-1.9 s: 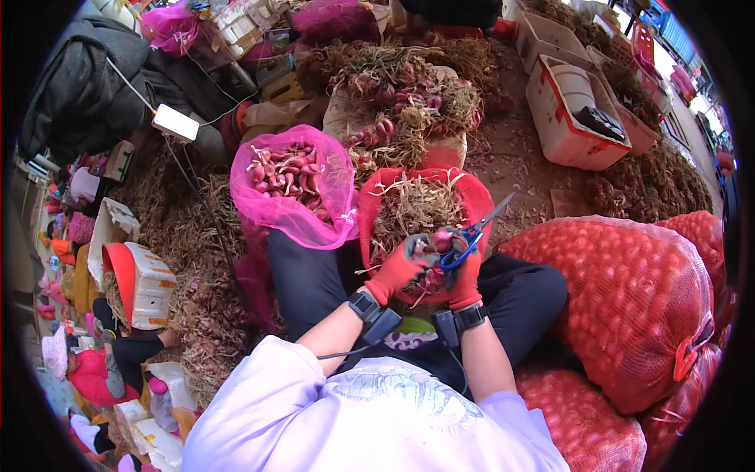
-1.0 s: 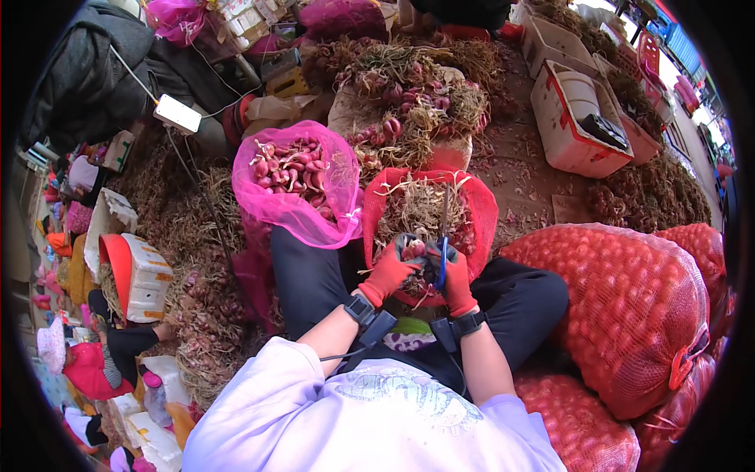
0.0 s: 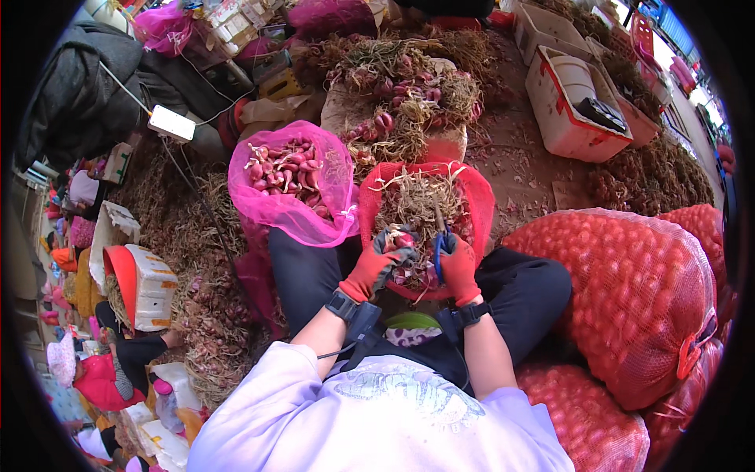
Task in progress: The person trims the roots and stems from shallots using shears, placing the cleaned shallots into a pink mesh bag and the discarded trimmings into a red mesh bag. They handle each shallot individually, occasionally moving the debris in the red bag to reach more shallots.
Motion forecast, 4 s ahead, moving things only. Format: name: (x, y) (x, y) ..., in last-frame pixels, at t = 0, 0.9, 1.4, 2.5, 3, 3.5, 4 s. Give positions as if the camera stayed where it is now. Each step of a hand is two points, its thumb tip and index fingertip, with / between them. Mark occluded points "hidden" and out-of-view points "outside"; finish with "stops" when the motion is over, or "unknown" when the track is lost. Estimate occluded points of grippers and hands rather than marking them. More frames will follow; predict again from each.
blue-handled shears: (442, 231) (422, 232) (429, 233) (434, 244) (430, 258) (427, 262) (427, 267)
purple shallot: (403, 241) (403, 245) (401, 235) (380, 222) (391, 231) stops
left hand: (406, 250)/(408, 234) (408, 247)/(412, 234) (394, 240)/(398, 226) (370, 220)/(383, 218) (386, 231)/(394, 223) (388, 229)/(392, 216) (390, 235)/(392, 223)
right hand: (431, 243)/(433, 241) (415, 249)/(418, 233) (417, 242)/(420, 238) (423, 268)/(444, 249) (429, 279)/(446, 267) (422, 280)/(443, 273) (421, 279)/(437, 283)

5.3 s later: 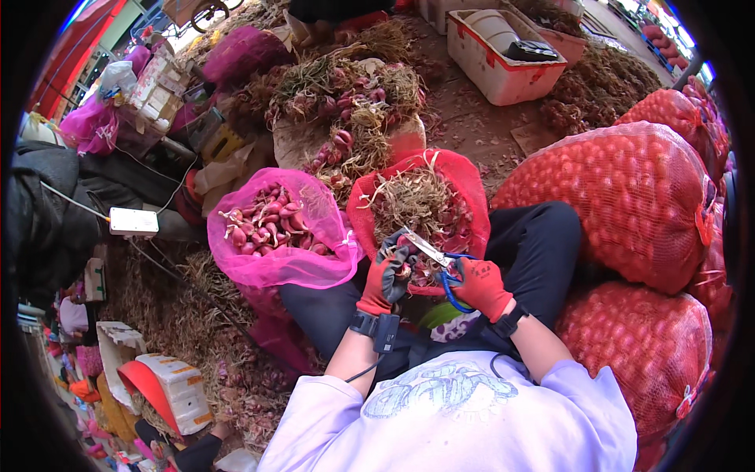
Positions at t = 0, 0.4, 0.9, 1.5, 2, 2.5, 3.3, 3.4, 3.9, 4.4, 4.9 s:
blue-handled shears: (442, 260) (448, 258) (451, 259) (446, 238) (455, 218) (326, 183) (439, 234) (434, 244) (430, 243) (444, 236) (449, 230)
purple shallot: (403, 242) (406, 242) (409, 247) (411, 252) (439, 240) hidden hidden hidden hidden hidden hidden
purple shallot: (403, 273) (402, 273) (400, 276) (399, 280) (400, 275) (407, 265) (417, 249) (414, 256) (408, 261) (419, 255) (408, 237)
left hand: (401, 249)/(403, 233) (402, 249)/(404, 234) (406, 251)/(409, 237) (394, 244)/(414, 250) (399, 244)/(411, 247) (399, 247)/(409, 245) (412, 244)/(421, 235) (411, 250)/(417, 243) (408, 259)/(411, 255) (417, 262)/(417, 251) (388, 241)/(400, 238)
right hand: (445, 282)/(461, 268) (448, 275)/(459, 275) (455, 275)/(470, 262) (438, 255)/(436, 246) (453, 226)/(442, 227) (334, 196)/(329, 202) (433, 255)/(428, 248) (431, 260)/(427, 251) (422, 260)/(423, 253) (435, 249)/(429, 245) (439, 253)/(431, 250)

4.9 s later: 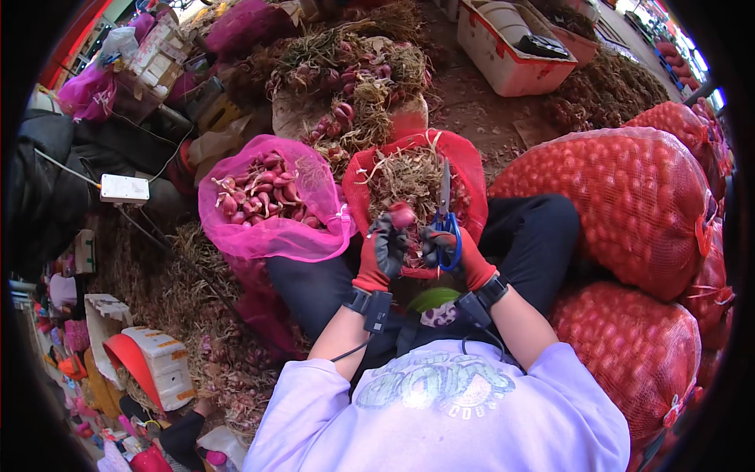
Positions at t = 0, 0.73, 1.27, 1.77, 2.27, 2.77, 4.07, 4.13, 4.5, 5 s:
blue-handled shears: (445, 212) (445, 216) (438, 222) (431, 237) (437, 238) (448, 239) (446, 244) (445, 245) (450, 246) (439, 221)
purple shallot: (402, 216) (418, 229) (416, 237) (392, 226) (396, 227) (399, 222) (398, 240) (396, 239) (401, 231) (416, 243)
left hand: (382, 219)/(394, 217) (420, 243)/(423, 231) (412, 235)/(416, 227) (390, 225)/(393, 214) (386, 225)/(394, 216) (390, 223)/(395, 212) (396, 232)/(403, 238) (393, 229)/(402, 233) (391, 230)/(392, 224) (404, 231)/(415, 226)
right hand: (433, 235)/(425, 231) (433, 236)/(431, 229) (426, 239)/(429, 233) (434, 260)/(452, 241) (440, 257)/(453, 238) (447, 257)/(460, 249) (448, 265)/(463, 253) (449, 263)/(464, 252) (453, 264)/(470, 257) (429, 246)/(424, 239)

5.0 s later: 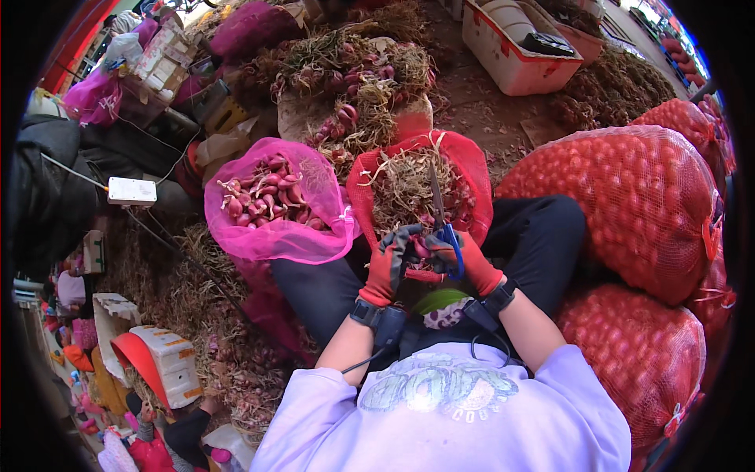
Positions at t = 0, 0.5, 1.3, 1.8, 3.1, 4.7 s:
blue-handled shears: (442, 223) (451, 220) (451, 239) (458, 247) (446, 225) (415, 247)
left hand: (406, 234)/(418, 229) (423, 251)/(424, 231) (407, 244)/(414, 233) (405, 238)/(413, 231) (422, 248)/(432, 238) (413, 246)/(419, 235)
right hand: (432, 249)/(427, 242) (438, 241)/(435, 229) (452, 253)/(452, 245) (457, 272)/(465, 257) (432, 241)/(431, 235) (426, 261)/(435, 244)

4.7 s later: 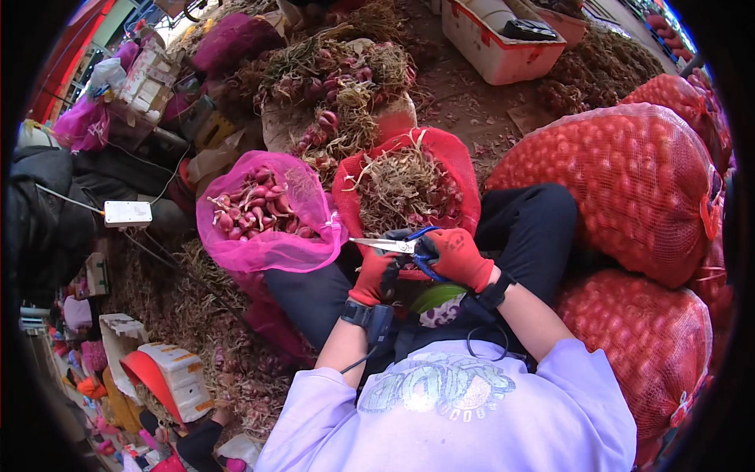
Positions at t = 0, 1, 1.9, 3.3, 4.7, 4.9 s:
blue-handled shears: (406, 247) (432, 220) (398, 235) (420, 209) (421, 182) (452, 174)
purple shallot: (399, 254) (409, 240) (393, 250) (396, 237) hidden hidden
left hand: (403, 245)/(409, 234) (401, 232)/(409, 226) (393, 236)/(398, 228) (379, 233)/(379, 219) (415, 203)/(402, 164) (420, 195)/(398, 165)
right hand: (418, 260)/(425, 242) (423, 234)/(427, 228) (411, 246)/(414, 230) (418, 220)/(423, 210) (427, 181)/(440, 179) (460, 182)/(470, 177)

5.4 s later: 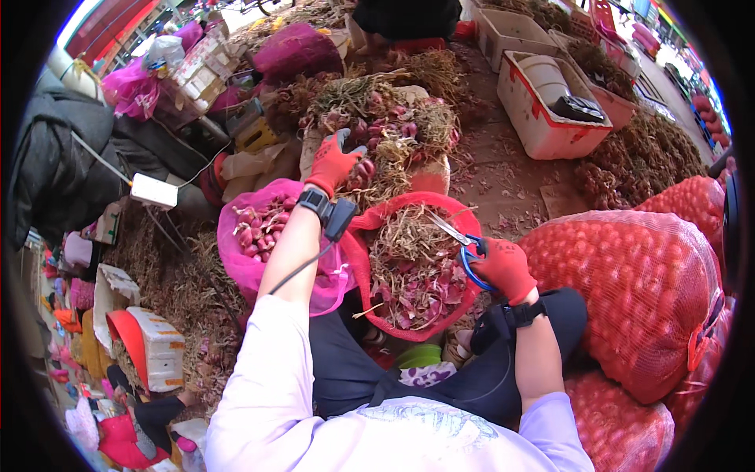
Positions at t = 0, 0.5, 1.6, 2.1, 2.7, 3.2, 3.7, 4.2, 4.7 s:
blue-handled shears: (464, 240) (467, 232) (476, 229) (466, 252) (458, 264) (480, 244) (453, 298) (449, 280) (441, 297)
shallot bunch with dry stems: (383, 178) (401, 202) (397, 232) (424, 256) (425, 248) (433, 246) (407, 258) (405, 262) (407, 265)
left hand: (366, 151)/(352, 134) (414, 214)/(407, 184) (389, 220)/(400, 206) (417, 288)/(408, 261) (416, 268)/(403, 245) (404, 271)/(396, 253) (401, 279)/(396, 260) (399, 275)/(388, 256) (400, 277)/(395, 262)
right hand: (470, 258)/(486, 252) (473, 253)/(489, 244) (478, 247)/(490, 241) (469, 257)/(478, 256) (459, 270)/(471, 267) (470, 248)/(486, 253) (454, 317)/(449, 316) (445, 286)/(448, 295) (439, 310)/(438, 316)

